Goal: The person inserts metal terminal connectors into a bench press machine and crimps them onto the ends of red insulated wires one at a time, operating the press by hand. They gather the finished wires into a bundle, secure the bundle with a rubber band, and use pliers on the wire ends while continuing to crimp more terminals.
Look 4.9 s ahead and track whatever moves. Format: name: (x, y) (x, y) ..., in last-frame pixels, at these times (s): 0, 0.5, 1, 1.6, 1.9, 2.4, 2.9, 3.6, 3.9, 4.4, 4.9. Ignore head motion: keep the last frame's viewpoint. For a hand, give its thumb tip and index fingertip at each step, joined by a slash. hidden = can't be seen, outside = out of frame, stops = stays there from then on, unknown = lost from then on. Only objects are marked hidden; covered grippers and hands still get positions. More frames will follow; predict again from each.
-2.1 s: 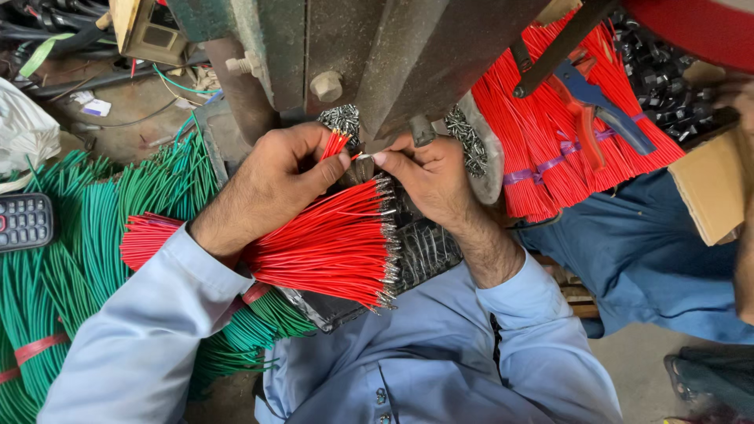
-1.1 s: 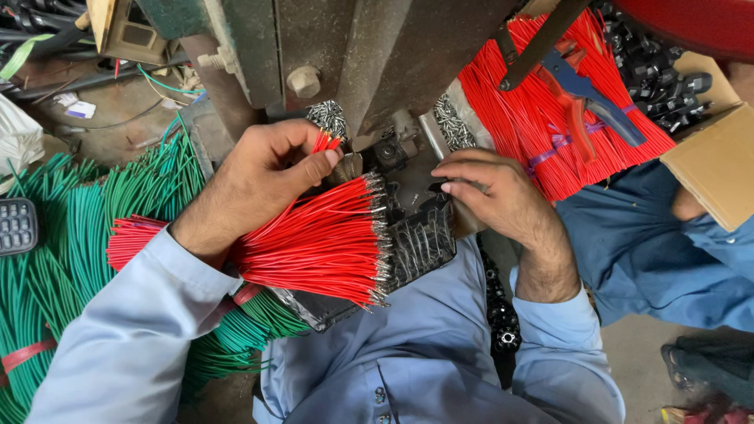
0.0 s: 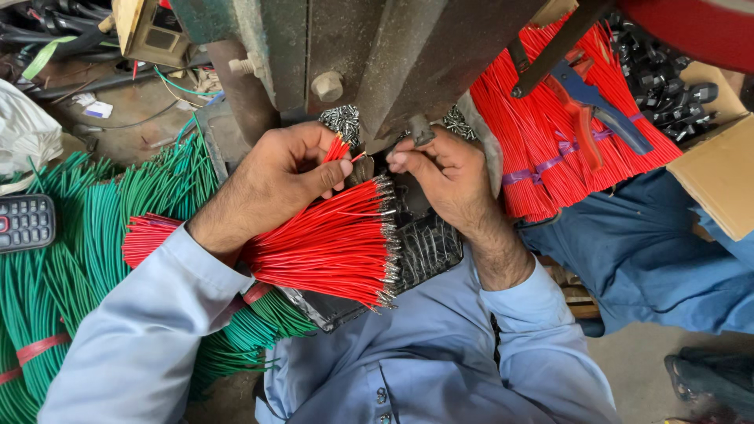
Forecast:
left hand: (349, 167)/(343, 170) (342, 164)/(338, 170) (340, 164)/(336, 169) (349, 182)/(352, 172) (350, 202)/(344, 190) (358, 207)/(356, 200) (349, 176)/(341, 180) (339, 166)/(329, 173) (345, 172)/(334, 174) (344, 172)/(342, 173) (341, 164)/(331, 170)
right hand: (403, 156)/(400, 149) (377, 157)/(379, 159) (373, 158)/(376, 157) (462, 159)/(448, 138) (468, 133)/(462, 126) (426, 196)/(418, 188) (416, 158)/(406, 154) (378, 160)/(381, 160) (388, 173)/(381, 161) (426, 174)/(426, 168) (386, 159)/(380, 155)

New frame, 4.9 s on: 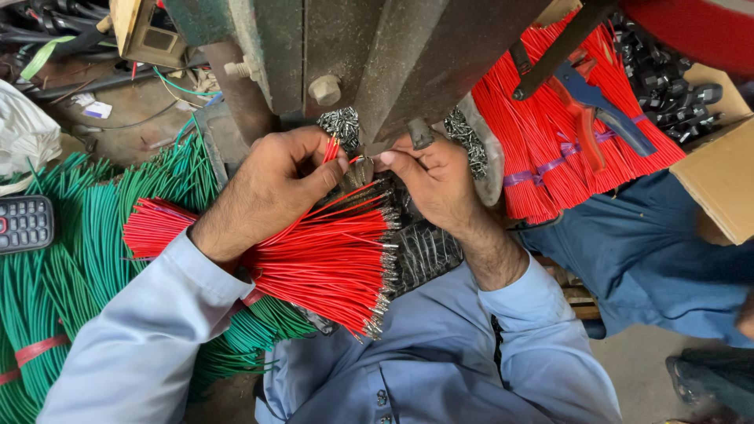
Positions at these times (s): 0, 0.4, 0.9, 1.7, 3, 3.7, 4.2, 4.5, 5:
left hand: (341, 165)/(331, 171) (343, 167)/(331, 172) (348, 184)/(346, 182) (347, 170)/(345, 174) (343, 161)/(338, 171) (342, 162)/(338, 173) (344, 164)/(337, 174) (342, 163)/(338, 172) (347, 176)/(345, 180)
right hand: (386, 159)/(381, 156) (377, 160)/(379, 161) (396, 179)/(390, 170) (396, 163)/(392, 156) (431, 174)/(426, 164) (409, 153)/(400, 146) (376, 161)/(378, 162) (375, 162)/(374, 158) (406, 206)/(406, 195)

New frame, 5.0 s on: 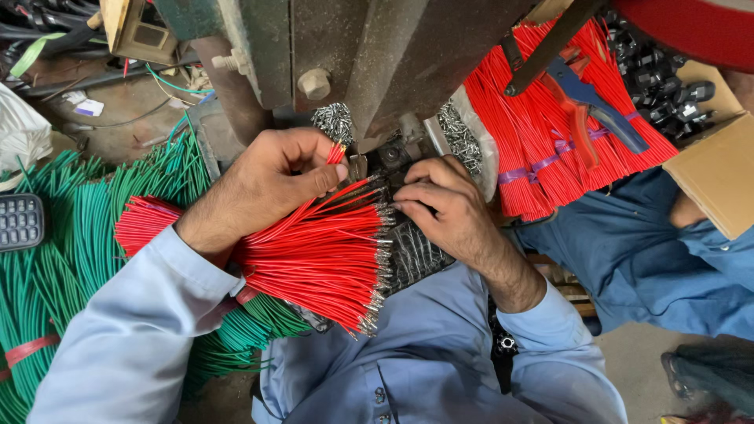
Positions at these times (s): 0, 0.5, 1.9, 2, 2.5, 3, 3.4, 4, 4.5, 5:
right hand: (402, 204)/(401, 193) (384, 159)/(381, 150) (416, 176)/(414, 168) (419, 165)/(408, 158) (372, 156)/(376, 160) (368, 160)/(370, 161) (413, 209)/(405, 194) (415, 179)/(414, 170) (385, 153)/(384, 148) (371, 160)/(372, 159)

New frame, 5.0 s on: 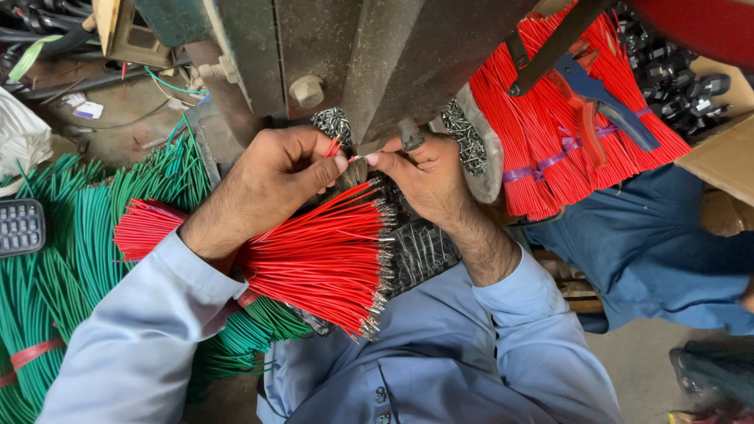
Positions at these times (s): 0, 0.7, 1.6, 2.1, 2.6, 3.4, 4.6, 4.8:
left hand: (342, 163)/(338, 173) (339, 160)/(334, 169) (338, 167)/(338, 167) (338, 161)/(336, 164) (343, 173)/(337, 171) (337, 163)/(336, 168) (346, 186)/(343, 179) (348, 180)/(344, 176)
right hand: (373, 158)/(374, 157) (369, 156)/(370, 156) (395, 154)/(387, 150) (372, 157)/(373, 157) (390, 174)/(383, 167) (395, 155)/(390, 146) (418, 151)/(410, 145) (459, 148)/(450, 132)

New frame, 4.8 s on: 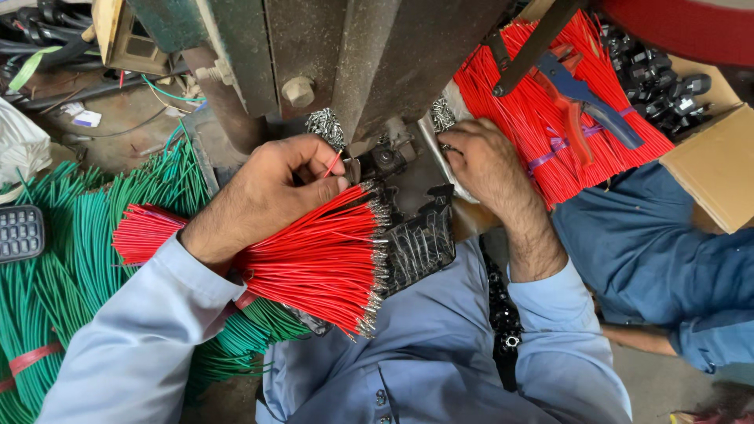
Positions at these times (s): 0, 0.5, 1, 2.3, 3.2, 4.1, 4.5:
red wire bundle with metal terminals: (279, 254) (279, 255) (278, 252) (281, 256) (280, 255) (243, 259) outside
left hand: (343, 184)/(339, 179) (334, 168)/(336, 165) (331, 163)/(337, 155) (334, 168)/(333, 170) (343, 195)/(338, 190) (199, 259)/(207, 238) outside
right hand: (452, 151)/(443, 136) (433, 172)/(429, 164) (423, 184)/(421, 175) (368, 161)/(367, 159) (393, 207)/(389, 188) (391, 181)/(383, 176) (440, 150)/(432, 145)

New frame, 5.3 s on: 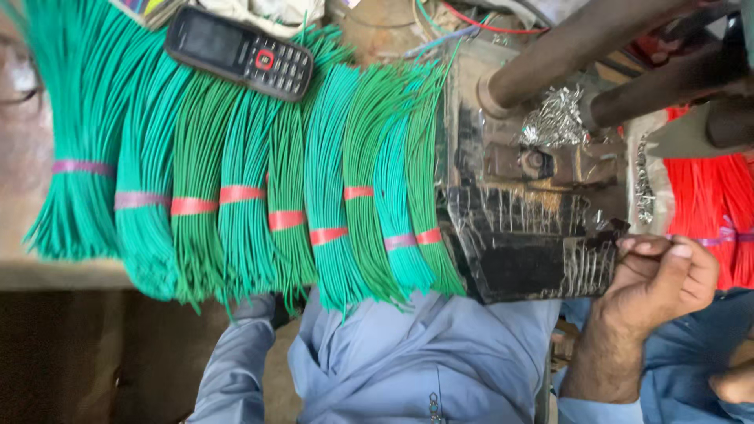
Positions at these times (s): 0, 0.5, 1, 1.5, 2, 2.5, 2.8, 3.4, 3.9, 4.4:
red wire bundle with purple band: (689, 200) (689, 200) (689, 200) (689, 200) (689, 200) (689, 200) (689, 200) (689, 200) (651, 184) (750, 155)
left hand: (290, 257)/(272, 248) (314, 230)/(300, 224) (303, 247)/(291, 240) (305, 255)/(297, 243) (300, 259)/(293, 247) (306, 264)/(300, 253) (311, 265)/(305, 254) (292, 267)/(297, 245) (359, 290)/(364, 279) (387, 295)/(391, 287)
right hand: (682, 251)/(667, 252) (703, 294)/(688, 288) (693, 279)/(679, 274) (600, 242)/(594, 233) outside (717, 196)/(743, 178) (663, 194)/(705, 157) (705, 195)/(728, 183) (583, 197)/(632, 176) (699, 185)/(709, 167)

